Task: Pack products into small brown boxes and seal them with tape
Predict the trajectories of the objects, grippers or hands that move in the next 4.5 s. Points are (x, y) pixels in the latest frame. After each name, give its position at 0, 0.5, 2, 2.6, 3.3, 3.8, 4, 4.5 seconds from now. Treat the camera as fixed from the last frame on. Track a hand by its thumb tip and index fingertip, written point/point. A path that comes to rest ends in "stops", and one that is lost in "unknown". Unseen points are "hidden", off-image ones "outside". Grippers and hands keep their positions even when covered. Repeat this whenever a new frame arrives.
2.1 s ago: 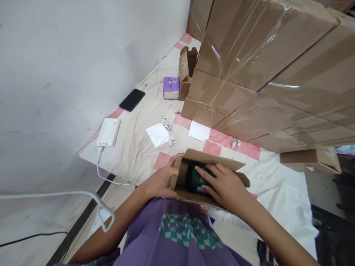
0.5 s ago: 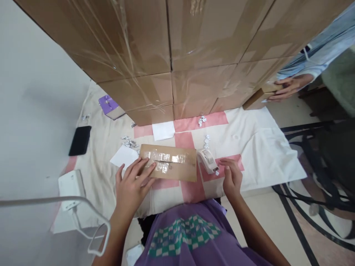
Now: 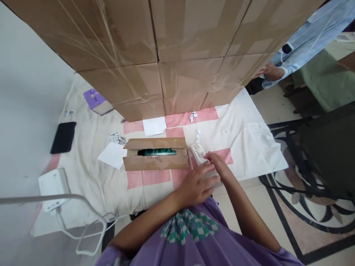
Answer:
small white label: hidden hidden hidden hidden hidden hidden (195, 115) (196, 123)
left hand: (211, 189)/(217, 179) (210, 162)/(202, 145) (206, 188)/(203, 171) (144, 164)/(146, 171) (153, 140)/(155, 138) (122, 169)/(120, 166) (134, 170)/(132, 169) (139, 178)/(136, 179)
right hand: (208, 152)/(204, 159) (207, 152)/(204, 158) (205, 181)/(201, 182) (162, 162)/(157, 142) (163, 162)/(159, 143) (209, 131)/(206, 128) (200, 117)/(198, 113) (197, 123)/(197, 125)

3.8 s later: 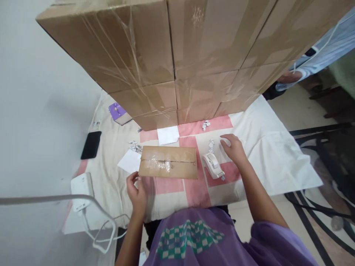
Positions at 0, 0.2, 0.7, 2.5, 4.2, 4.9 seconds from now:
small brown cardboard box: (169, 162) (169, 162) (169, 162) (169, 162) (304, 121) (268, 100)
small white label: hidden (207, 124) (210, 133) hidden hidden hidden
left hand: (139, 177)/(137, 174) (149, 178)/(147, 177) (154, 188)/(152, 188) (193, 132)/(191, 136) (148, 167)/(140, 161) (112, 117)/(108, 119)
right hand: (223, 141)/(220, 137) (213, 126)/(210, 122) (211, 133)/(211, 135) unknown

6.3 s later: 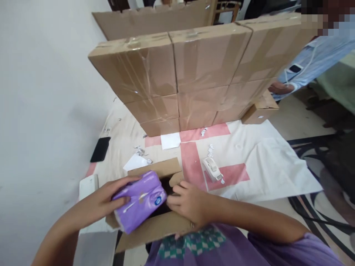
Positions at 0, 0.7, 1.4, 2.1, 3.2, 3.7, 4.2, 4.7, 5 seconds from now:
small brown cardboard box: (153, 207) (165, 191) (168, 186) (162, 178) (165, 175) (163, 174) (163, 177) stops
purple tissue pack: (139, 201) (174, 194) (170, 184) (166, 174) (166, 174) hidden hidden hidden hidden
small white label: hidden hidden hidden hidden hidden hidden (212, 147) (210, 150) (208, 158)
left hand: (127, 197)/(138, 179) (168, 183)/(171, 182) (163, 206)/(172, 188) (216, 179)/(211, 160) (167, 190)/(169, 192) (162, 167)/(154, 153) unknown
right hand: (178, 244)/(173, 207) (189, 205)/(194, 178) (218, 172)/(216, 170) (222, 176)/(228, 185) (184, 177)/(185, 156) (174, 177)/(169, 161) (216, 146)/(214, 145) (215, 147)/(213, 151) (216, 157)/(216, 163)

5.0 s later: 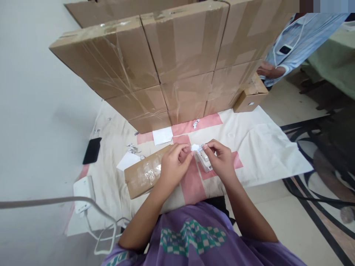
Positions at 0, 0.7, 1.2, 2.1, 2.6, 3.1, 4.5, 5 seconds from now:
small brown cardboard box: (149, 171) (149, 171) (149, 171) (159, 172) (151, 182) (261, 122) (262, 113) (262, 113)
small brown cardboard box: hidden hidden hidden hidden hidden hidden (107, 87) (92, 87)
blue, yellow and white pouch: hidden hidden hidden hidden hidden hidden (104, 99) (86, 97)
small white label: (196, 148) (190, 153) (178, 149) hidden hidden hidden hidden hidden
left hand: (192, 153)/(191, 146) (186, 153)/(188, 148) (176, 148)/(177, 151) (141, 156)/(143, 157) (125, 156)/(127, 160) (156, 161)/(157, 160) (117, 137)/(122, 133) (120, 137)/(123, 134)
right hand: (203, 146)/(203, 152) (198, 150)/(197, 153) (208, 131)/(207, 131) (181, 167)/(177, 165) (180, 192)/(173, 155) (257, 132)/(282, 129) unknown

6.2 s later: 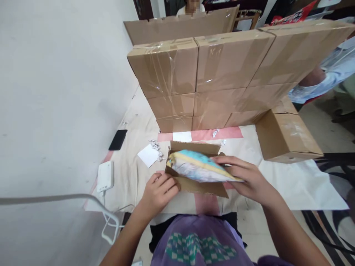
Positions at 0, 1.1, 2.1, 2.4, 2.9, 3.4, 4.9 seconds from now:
small brown cardboard box: (195, 168) (192, 167) (190, 156) stops
blue, yellow and white pouch: (201, 167) hidden (193, 151) (193, 151) (193, 151) (193, 151) hidden
left hand: (174, 183)/(177, 188) (183, 180)/(180, 161) (229, 182)/(230, 166) (229, 180)/(227, 164) (229, 181)/(225, 164) (235, 189)/(228, 173) (179, 149)/(181, 145)
right hand: (224, 177)/(217, 180) (220, 185)/(206, 174) (233, 171)/(233, 178) (228, 171)/(229, 177) (231, 185)/(234, 192) (238, 186)/(237, 192) (232, 146)/(229, 142)

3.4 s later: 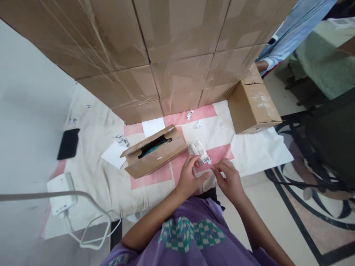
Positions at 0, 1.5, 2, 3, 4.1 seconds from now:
small brown cardboard box: (155, 151) (161, 147) stops
small white label: (198, 124) (198, 124) (200, 122) (154, 139) hidden
left hand: (210, 172)/(203, 157) (146, 142)/(149, 137) (147, 144)/(148, 139) (151, 137)/(153, 139) (148, 141)/(143, 137)
right hand: (213, 167)/(212, 173) (207, 126)/(204, 122) (204, 123)/(205, 121) (214, 131)/(215, 133) (196, 135)/(193, 137)

